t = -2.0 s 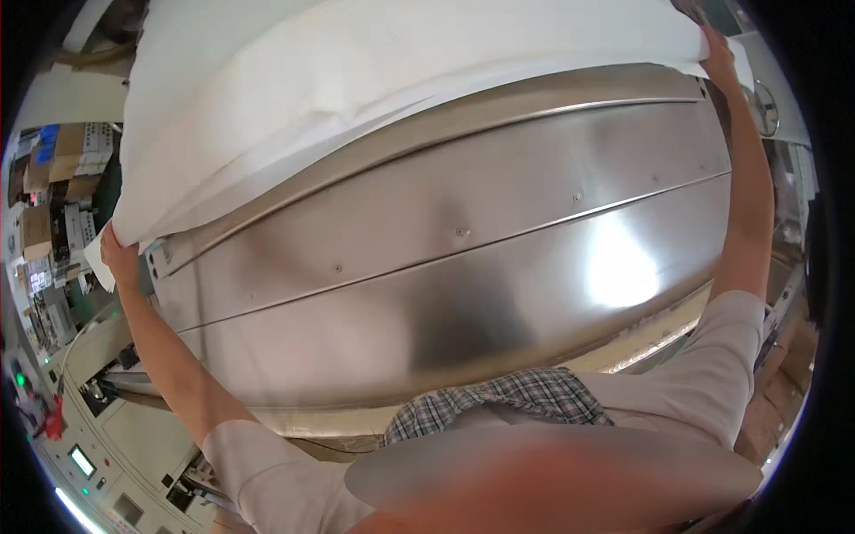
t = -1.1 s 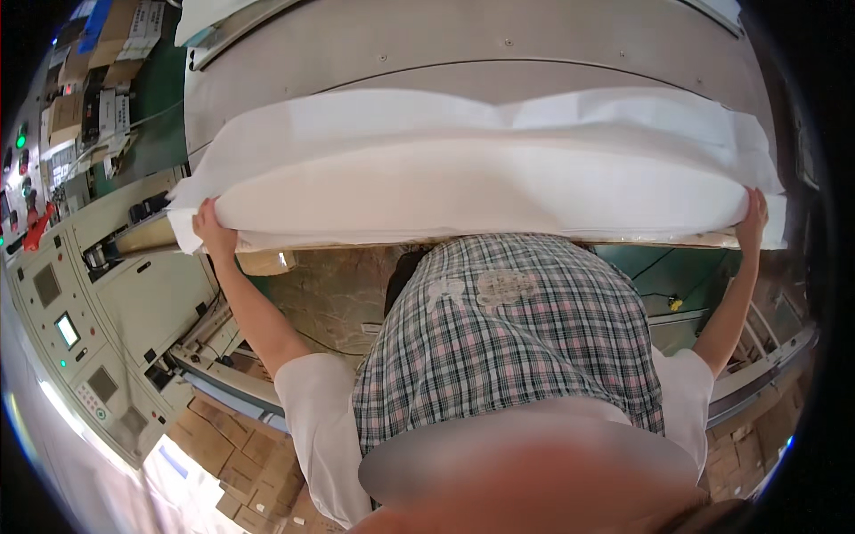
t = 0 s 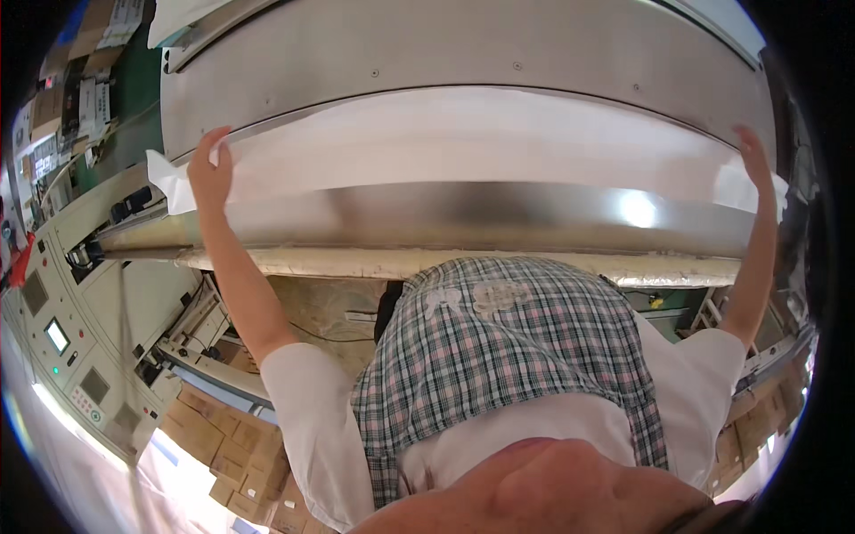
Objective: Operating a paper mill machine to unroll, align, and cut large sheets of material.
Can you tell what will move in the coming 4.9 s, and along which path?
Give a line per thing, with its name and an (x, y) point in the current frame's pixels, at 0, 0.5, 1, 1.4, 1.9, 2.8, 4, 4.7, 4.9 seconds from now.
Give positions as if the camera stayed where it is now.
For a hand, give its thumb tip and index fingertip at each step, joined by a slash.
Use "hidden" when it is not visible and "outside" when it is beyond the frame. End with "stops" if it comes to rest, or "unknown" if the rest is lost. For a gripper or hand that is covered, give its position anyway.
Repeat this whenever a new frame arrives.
long stack of white paper sheets: (474, 136) (432, 98) (392, 96) (383, 103) (460, 113) (528, 86) (425, 137) (273, 185) (229, 197)
left hand: (223, 144)/(225, 128) (367, 152)/(365, 128) (168, 180)/(160, 175) (157, 146)/(151, 129) (170, 182)/(175, 181) (219, 137)/(211, 136) (220, 210)/(202, 203) (237, 217)/(229, 213) (256, 227)/(241, 218)
right hand: (740, 143)/(736, 130) (473, 104)/(456, 79) (382, 144)/(357, 135) (303, 160)/(276, 156) (536, 138)/(514, 67) (787, 156)/(792, 144) (746, 147)/(741, 128) (522, 186)/(506, 147) (383, 192)/(384, 162)

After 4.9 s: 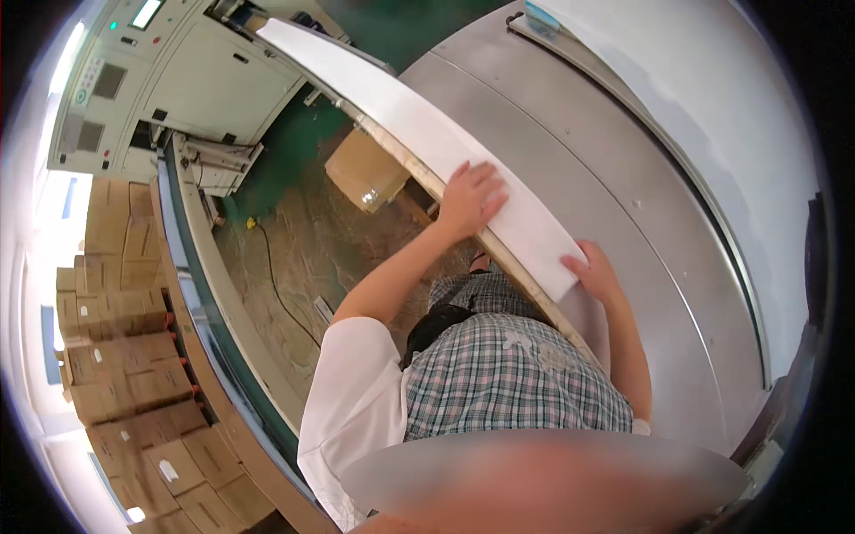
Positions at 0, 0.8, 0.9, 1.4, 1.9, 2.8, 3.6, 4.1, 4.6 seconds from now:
long stack of white paper sheets: (448, 150) (318, 39) (318, 39) (318, 39) (318, 39) (318, 39) hidden hidden hidden
long stack of white paper sheets: hidden hidden hidden hidden hidden (628, 82) (653, 102) (646, 109) (691, 166)
left hand: (501, 196)/(497, 181) (517, 29)/(515, 31) (532, 19)/(530, 27) (533, 15)/(534, 19) (529, 4)/(526, 5) outside/(535, 4) (604, 74)/(617, 50) (594, 78)/(608, 54) (572, 56)/(591, 36)
right hand: (566, 259)/(571, 247) (621, 208)/(623, 215) (622, 214)/(623, 221) (622, 216)/(623, 222) (626, 222)/(626, 227) (622, 220)/(621, 225) (635, 185)/(637, 188) (637, 73)/(644, 82) (715, 170)/(727, 169)

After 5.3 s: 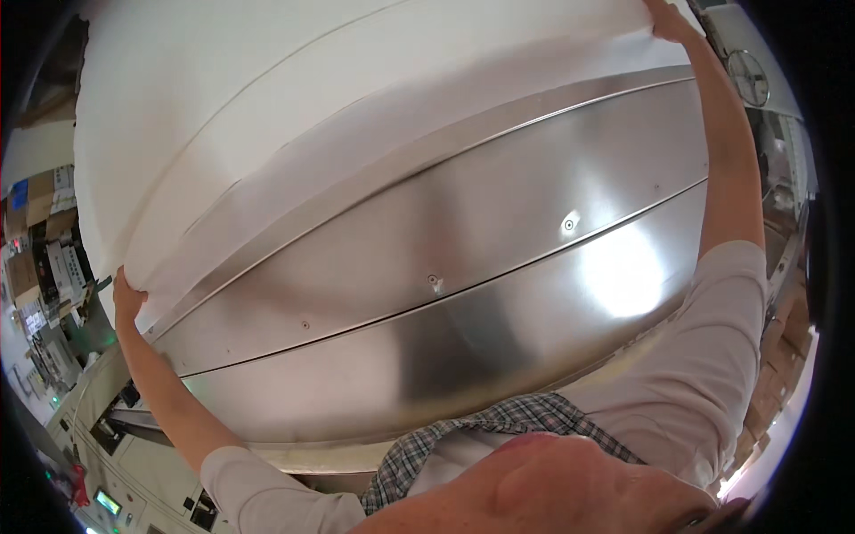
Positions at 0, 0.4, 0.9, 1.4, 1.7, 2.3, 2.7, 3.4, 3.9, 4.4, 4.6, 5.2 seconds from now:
long stack of white paper sheets: (354, 87) (350, 76) (366, 282) (417, 435) (413, 430) (365, 457) (326, 491) (297, 432) (234, 456) (120, 478) stops
left hand: (141, 301)/(123, 270) (123, 298)/(102, 283) (126, 395)/(104, 391) (230, 438)/(211, 432) (228, 437)/(212, 422) (208, 398)/(212, 383) (218, 443)/(206, 438) (236, 459)/(228, 458) (257, 465)/(244, 461) (182, 426)/(174, 421) (123, 347)/(124, 336) (107, 264)/(113, 251)
right hand: (636, 29)/outside (669, 30)/outside (760, 150)/(763, 125) (708, 257)/(707, 239) (715, 253)/(707, 234) (726, 206)/(708, 185) (697, 238)/(675, 217) (399, 446)/(369, 414) (294, 448)/(285, 425) (287, 341)/(293, 330) (291, 340)/(297, 332) (296, 344)/(300, 343)

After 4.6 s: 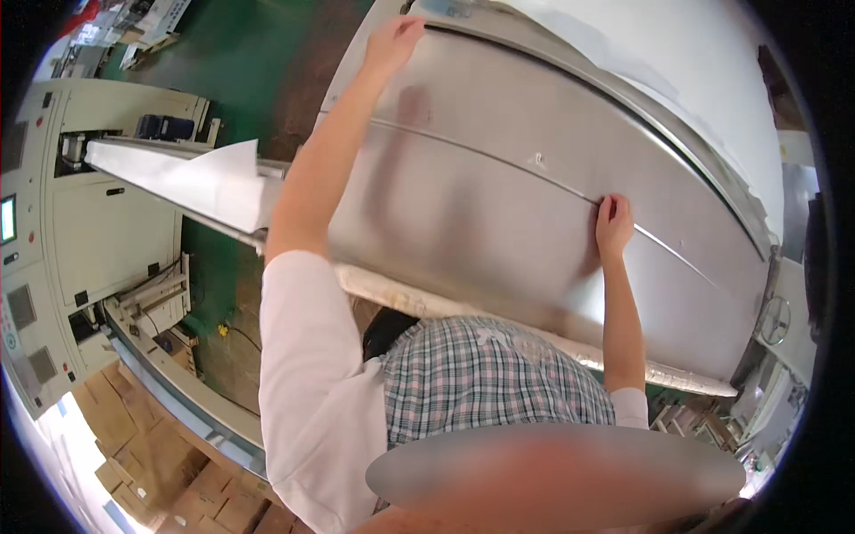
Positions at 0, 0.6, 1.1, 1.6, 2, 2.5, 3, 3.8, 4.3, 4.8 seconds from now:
long stack of white paper sheets: hidden hidden hidden hidden hidden (591, 45) (606, 58) (688, 124) (705, 138) (736, 156)
left hand: (416, 27)/(415, 26) outside outside outside outside (552, 27)/outside (539, 43)/(543, 7) (487, 28)/outside (459, 15)/outside outside
right hand: (606, 197)/(608, 197) (603, 203)/(606, 204) (610, 206)/(612, 207) (611, 210)/(612, 211) (613, 210)/(614, 213) (607, 210)/(609, 213) (571, 32)/(574, 19) (737, 194)/(739, 156) (768, 225)/(774, 210) (786, 257)/(797, 245)

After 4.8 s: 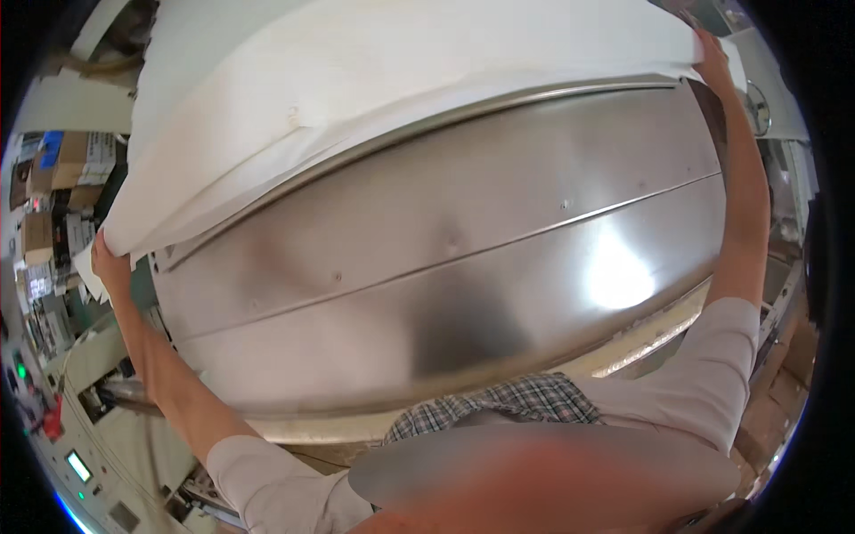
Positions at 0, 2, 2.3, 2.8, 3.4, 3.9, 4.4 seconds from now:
long stack of white paper sheets: (381, 73) (399, 320) (367, 338) (308, 341) (325, 341) (385, 329) (423, 318)
left hand: (123, 246)/(107, 227) (279, 377)/(282, 365) (360, 376)/(357, 361) (197, 367)/(185, 359) (232, 326)/(232, 325) (194, 371)/(195, 372) (221, 361)/(216, 358)
right hand: (692, 56)/(691, 26) (637, 181)/(627, 177) (430, 286)/(416, 268) (374, 357)/(361, 353) (359, 351)/(339, 342) (444, 329)/(417, 315) (647, 216)/(647, 197)

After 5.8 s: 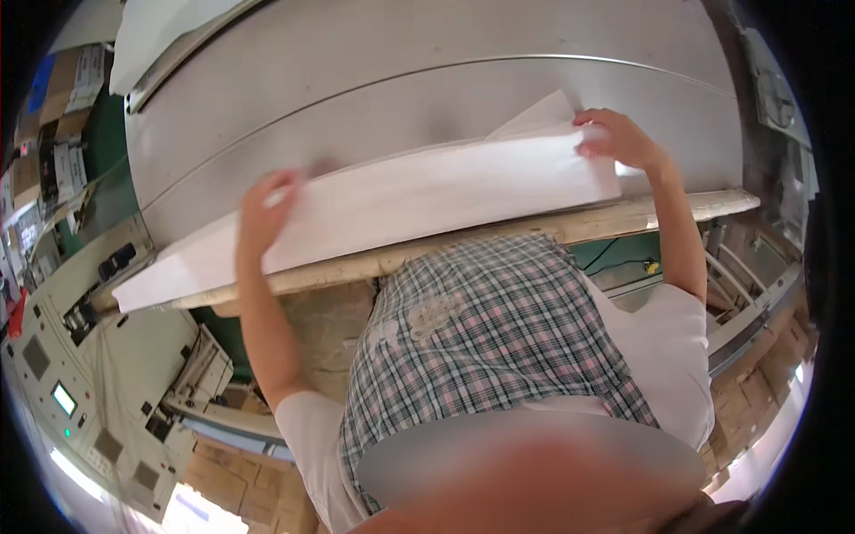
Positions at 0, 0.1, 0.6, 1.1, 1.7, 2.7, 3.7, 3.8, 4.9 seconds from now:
long stack of white paper sheets: (394, 198) (390, 215) (383, 227) (324, 225) (247, 241) (45, 291) stops
left hand: (295, 191)/(291, 180) (386, 197)/(381, 173) (453, 222)/(449, 162) (440, 194)/(428, 146) (306, 246)/(274, 240) (186, 195)/(183, 186) (128, 78)/(140, 78) (131, 78)/(140, 80) (121, 55)/(128, 49)
right hand: (586, 148)/(582, 125) (559, 171)/(555, 144) (513, 199)/(477, 157) (542, 175)/(526, 146) (482, 176)/(476, 148) (419, 29)/(429, 26) (432, 43)/(440, 42) (433, 43)/(441, 41) (437, 49)/(444, 47)

